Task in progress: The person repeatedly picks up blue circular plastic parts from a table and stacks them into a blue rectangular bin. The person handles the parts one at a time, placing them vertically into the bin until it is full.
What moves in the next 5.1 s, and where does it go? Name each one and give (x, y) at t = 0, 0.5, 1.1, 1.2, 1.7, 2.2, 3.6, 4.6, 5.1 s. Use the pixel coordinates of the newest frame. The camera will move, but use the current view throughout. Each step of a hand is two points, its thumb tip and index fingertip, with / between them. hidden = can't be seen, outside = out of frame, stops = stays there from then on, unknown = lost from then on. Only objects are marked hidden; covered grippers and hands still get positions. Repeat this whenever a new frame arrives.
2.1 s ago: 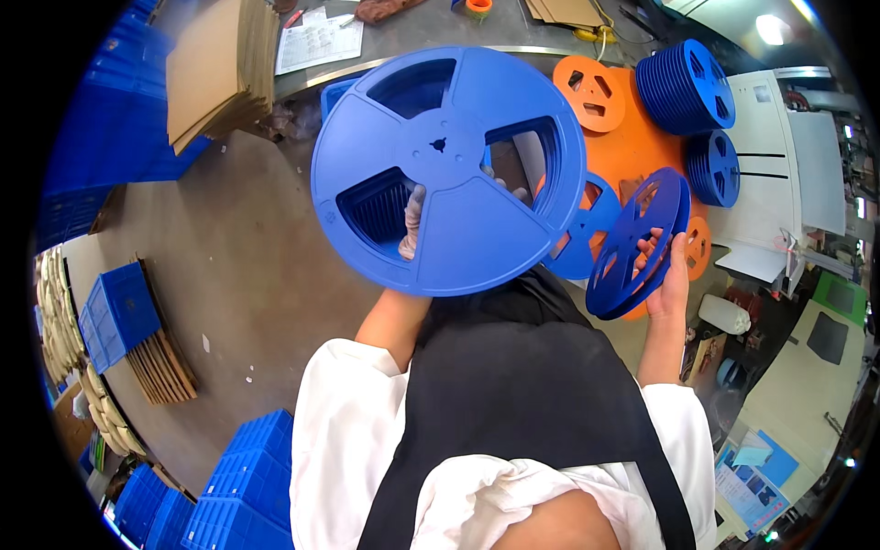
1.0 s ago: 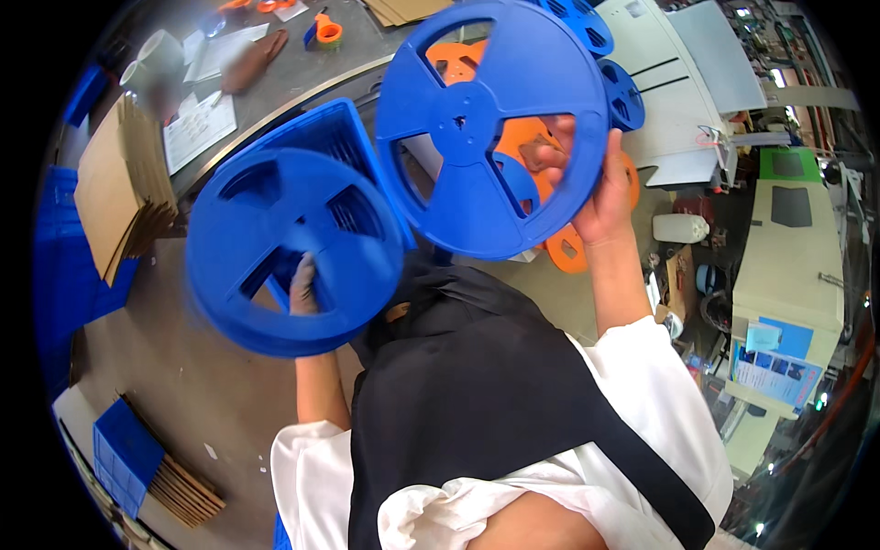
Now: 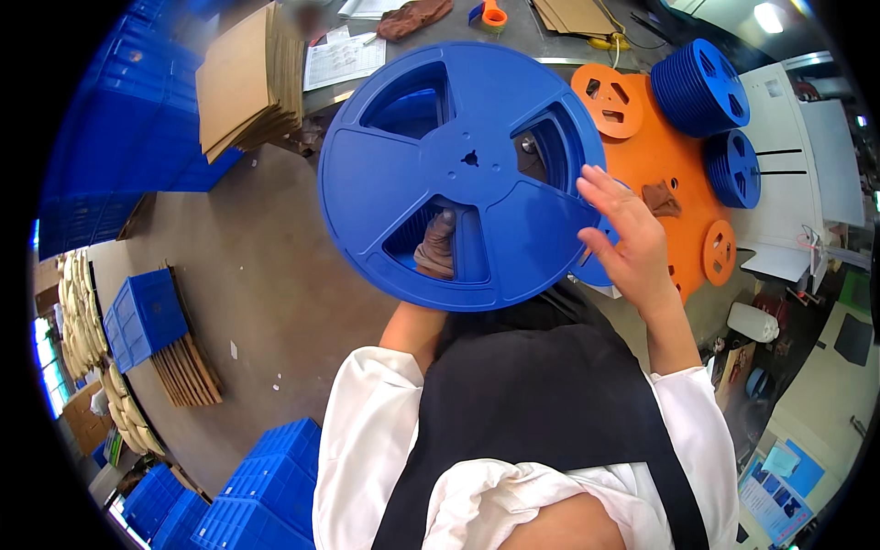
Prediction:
stack of blue plastic reels: (462, 181) (418, 216) (427, 181) (422, 181) (401, 207) stops
blue plastic reel: (465, 168) (439, 190) (458, 153) (453, 155) hidden hidden hidden hidden hidden
blue plastic reel: (597, 254) (597, 254) (597, 254) (597, 254) (597, 254) (600, 238) (567, 487) hidden hidden
left hand: (450, 212)/(485, 176) (432, 225)/(444, 211) (431, 162)/(440, 160) (438, 171)/(436, 165) (438, 210)/(439, 202) (395, 282)/(397, 285) (543, 311)/(542, 296) (461, 309)/(472, 306) (430, 247)/(424, 241)
right hand: (578, 232)/(583, 183) (462, 245)/(478, 189) (460, 163)/(470, 166) (456, 157)/(468, 164) (492, 219)/(492, 213) (559, 267)/(572, 247) (584, 503)/(575, 499) (560, 403)/(563, 403) (605, 328)/(601, 328)

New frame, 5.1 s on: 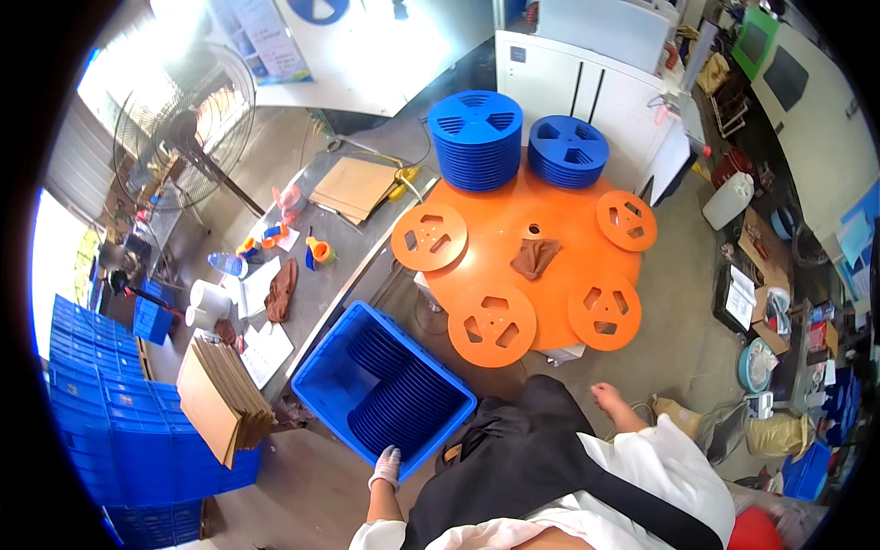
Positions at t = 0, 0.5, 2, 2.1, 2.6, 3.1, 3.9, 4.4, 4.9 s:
tall stack of blue plastic reels: (476, 135) (476, 135) (430, 280) (400, 333) (379, 399) (400, 390) (408, 369) (431, 359) (436, 357)
blue plastic reel: hidden hidden hidden hidden hidden hidden (379, 382) (322, 427) (309, 430)
left hand: (401, 448)/(400, 445) (436, 482)/(432, 476) (402, 445)/(400, 442) (375, 450)/(372, 445) (363, 427)/(327, 406) (404, 448)/(384, 418) (402, 454)/(391, 430) (337, 485)/(335, 472) (322, 492)/(318, 478)
right hand: (593, 387)/(593, 389) (458, 182)/(469, 169) (432, 234)/(431, 247) (422, 271)/(416, 284) (404, 382)/(398, 392) (424, 381)/(421, 388) (415, 326)/(404, 342) (434, 324)/(422, 331) (451, 329)/(443, 334)

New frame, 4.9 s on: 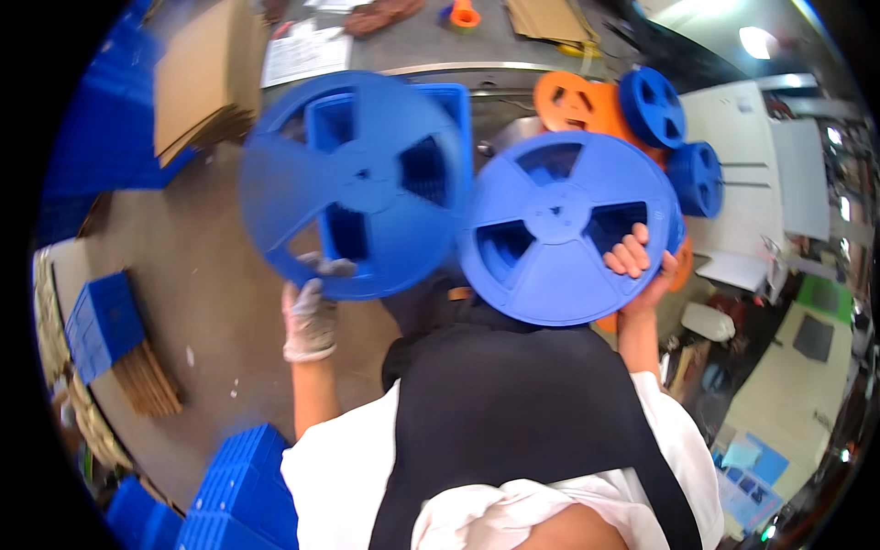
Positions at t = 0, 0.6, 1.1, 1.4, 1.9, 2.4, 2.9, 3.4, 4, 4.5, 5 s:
tall stack of blue plastic reels: (569, 227) (556, 224) (574, 236) (583, 249) (597, 259) (588, 234) (579, 250) (585, 248) (582, 244) (588, 248) (591, 243)
blue plastic reel: (359, 183) (418, 176) (365, 201) (371, 173) (399, 168) hidden hidden hidden hidden hidden hidden
blue plastic reel: hidden hidden hidden hidden hidden hidden (574, 244) (464, 167) (367, 180) (372, 168) hidden
left hand: (316, 283)/(315, 256) (403, 261)/(406, 247) (360, 203)/(352, 207) (361, 168)/(360, 172) (400, 165)/(377, 169) (577, 287)/(609, 252) (492, 313)/(511, 269) (411, 243)/(414, 226) (351, 235)/(349, 227) (370, 193)/(367, 193) (404, 203)/(376, 181)
right hand: (670, 254)/(646, 241) (677, 262)/(653, 254) (669, 271)/(649, 260) (669, 292)/(651, 284) (675, 309)/(658, 299) (675, 303)/(646, 293) (668, 278)/(645, 272) (653, 251)/(630, 240) (658, 261)/(636, 248) (659, 270)/(638, 256) (662, 285)/(643, 271)

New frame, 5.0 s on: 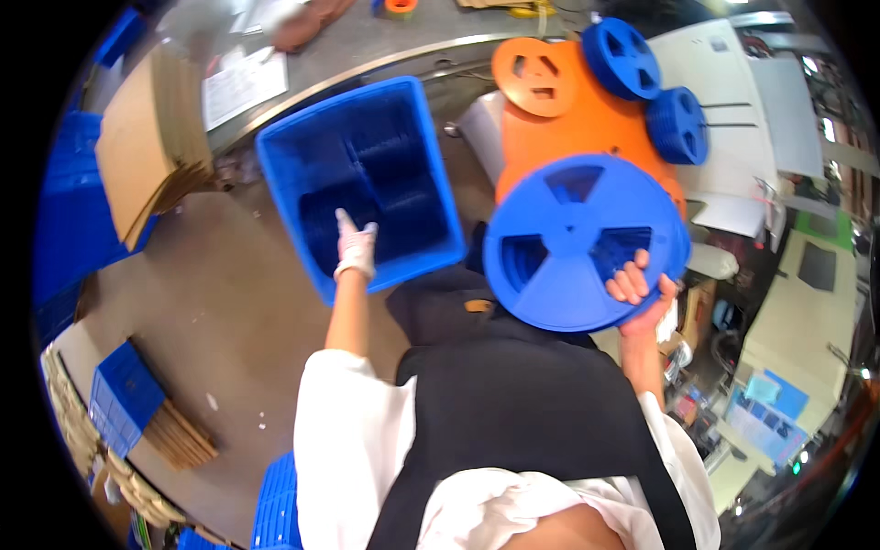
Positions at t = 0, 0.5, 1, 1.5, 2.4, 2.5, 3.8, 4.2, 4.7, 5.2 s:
tall stack of blue plastic reels: (584, 242) (579, 232) (582, 247) (576, 244) (574, 235) (572, 234) (597, 243) (576, 254) (563, 255) (568, 257)
blue plastic reel: hidden hidden hidden (567, 236) (379, 213) (376, 215) hidden hidden hidden hidden
left hand: (375, 228)/(339, 211) (474, 306)/(492, 282) (549, 253)/(539, 203) (497, 291)/(506, 250) (351, 303)/(350, 289) (350, 303)/(349, 289) (406, 249)/(402, 213) (463, 318)/(483, 294) (461, 323)/(474, 314) (527, 310)/(548, 276)
right hand: (668, 278)/(646, 264) (687, 278)/(665, 276) (677, 284)/(649, 283) (680, 263)/(654, 262) (644, 228)/(618, 210) (644, 229)/(618, 212) (689, 297)/(669, 288) (686, 297)/(663, 294) (687, 316)/(663, 316) (683, 318)/(656, 318)

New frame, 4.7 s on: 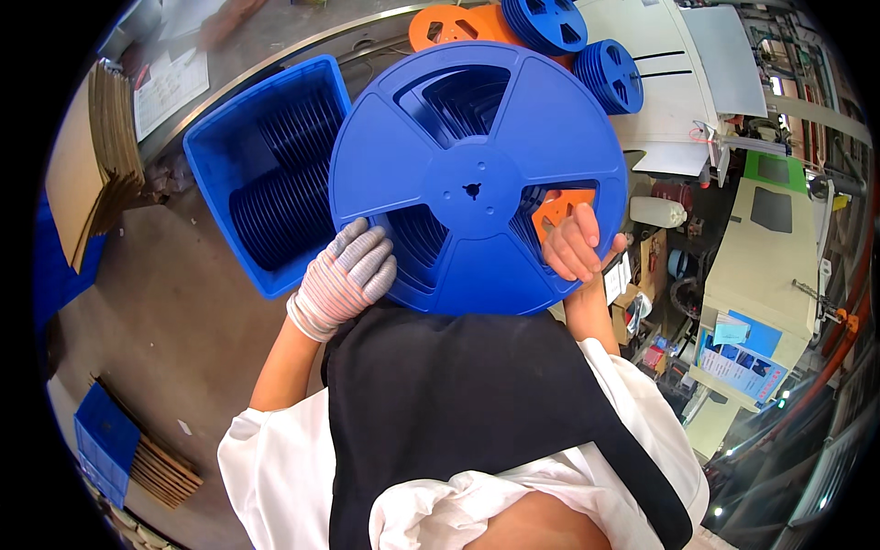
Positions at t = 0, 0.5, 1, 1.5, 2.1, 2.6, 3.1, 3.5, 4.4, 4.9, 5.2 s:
tall stack of blue plastic reels: (477, 186) (481, 186) (487, 187) (486, 181) (492, 189) (433, 184) (478, 172) (496, 174) (483, 164) (498, 171) (491, 160)
blue plastic reel: hidden hidden hidden (478, 176) (304, 173) (288, 190) (256, 200) (265, 174) hidden hidden hidden
blue plastic reel: hidden hidden hidden hidden hidden hidden hidden hidden (479, 160) (322, 162) (291, 176)
left hand: (380, 272)/(390, 259) (446, 250)/(464, 211) (444, 263)/(461, 220) (394, 272)/(408, 234) (290, 282)/(287, 261) (288, 295)/(281, 275) (269, 241)/(265, 233) (272, 209)/(266, 204) (390, 253)/(407, 234) (296, 260)/(291, 241) (286, 270)/(278, 252)
right hand: (626, 238)/(598, 241) (620, 238)/(590, 243) (623, 239)/(592, 243) (609, 170)/(574, 177) (528, 175)/(514, 169) (471, 177)/(456, 185) (528, 186)/(509, 189) (548, 195)/(526, 197) (626, 181)/(589, 188) (564, 151)/(538, 155) (562, 141)/(538, 147)

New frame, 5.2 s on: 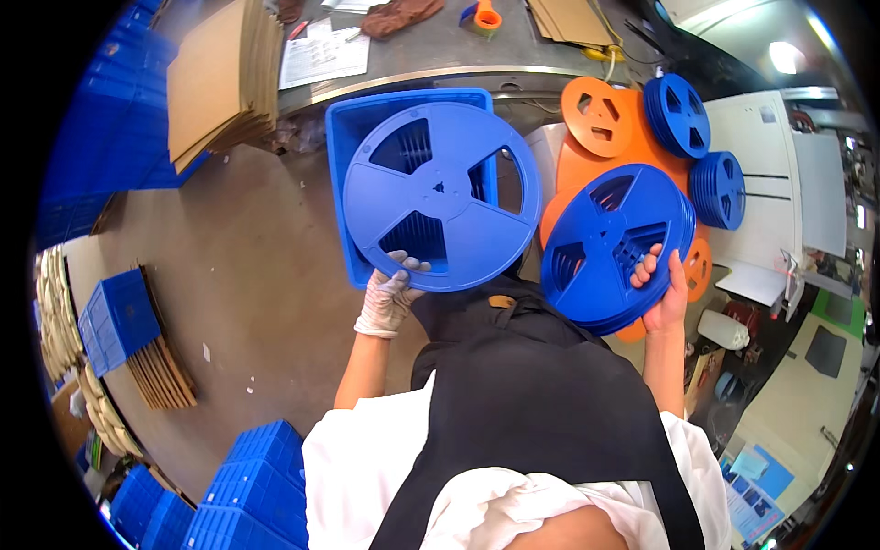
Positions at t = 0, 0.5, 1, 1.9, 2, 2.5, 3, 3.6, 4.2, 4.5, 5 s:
tall stack of blue plastic reels: (616, 249) (615, 248) (612, 255) (586, 243) (583, 247) (618, 258) (587, 271) (601, 284) (604, 288) (605, 276) (595, 245)
blue plastic reel: (440, 194) (371, 189) (394, 180) hidden hidden hidden hidden hidden hidden hidden hidden
blue plastic reel: hidden hidden hidden (586, 239) (583, 242) (458, 218) (413, 227) (375, 188) (388, 176) (397, 168) hidden
left hand: (406, 273)/(403, 254) (374, 223)/(372, 218) (408, 214)/(384, 200) (484, 307)/(511, 287) (486, 305)/(507, 287) (402, 288)/(403, 267) (378, 285)/(378, 266) (374, 221)/(371, 211) (392, 207)/(387, 197) (402, 233)/(378, 213) (432, 275)/(425, 239)
right hand: (676, 251)/(657, 250) (668, 257)/(650, 256) (667, 274)/(647, 271) (706, 272)/(674, 268) (702, 260)/(665, 250) (659, 253)/(633, 246) (633, 277)/(615, 267) (631, 301)/(618, 293) (633, 311)/(619, 305) (641, 302)/(625, 298) (688, 292)/(665, 265)

